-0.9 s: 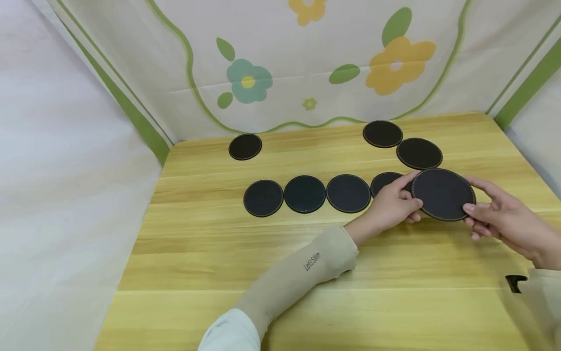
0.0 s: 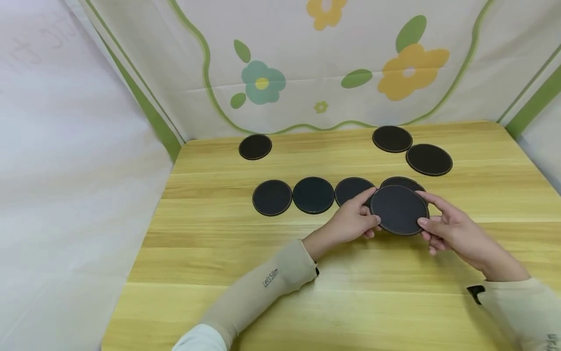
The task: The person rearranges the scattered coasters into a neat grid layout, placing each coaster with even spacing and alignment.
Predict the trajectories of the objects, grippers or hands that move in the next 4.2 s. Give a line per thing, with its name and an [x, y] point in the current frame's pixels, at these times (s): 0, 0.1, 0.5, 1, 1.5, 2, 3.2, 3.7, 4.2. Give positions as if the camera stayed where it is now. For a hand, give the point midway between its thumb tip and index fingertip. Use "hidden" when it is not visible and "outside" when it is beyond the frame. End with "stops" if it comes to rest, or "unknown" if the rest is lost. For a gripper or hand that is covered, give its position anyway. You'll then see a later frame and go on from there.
round black coaster: [400, 210] [395, 211] [373, 211] [346, 218] [312, 234] [288, 236] [274, 239] stops
left hand: [382, 203] [377, 203] [356, 205] [326, 214] [293, 228] [270, 232] [257, 230] [258, 229] [255, 220]
right hand: [420, 207] [414, 208] [390, 209] [361, 216] [328, 229] [302, 235] [286, 238] [286, 237] [286, 229]

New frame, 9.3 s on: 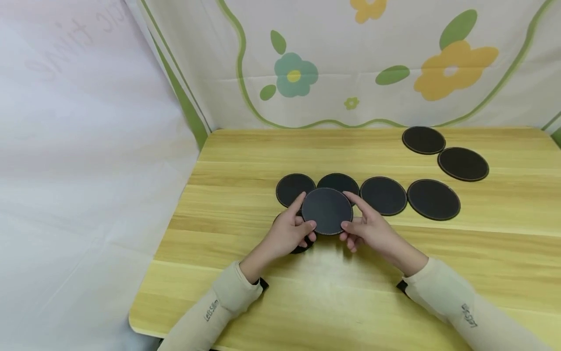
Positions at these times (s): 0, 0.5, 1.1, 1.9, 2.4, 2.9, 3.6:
round black coaster: [327, 211] [339, 235] [341, 234] [341, 232] [341, 232] [344, 236] [344, 236]
left hand: [311, 207] [325, 228] [328, 225] [331, 226] [342, 219] [382, 186] unknown
right hand: [343, 209] [360, 231] [361, 230] [363, 226] [365, 220] [396, 195] unknown

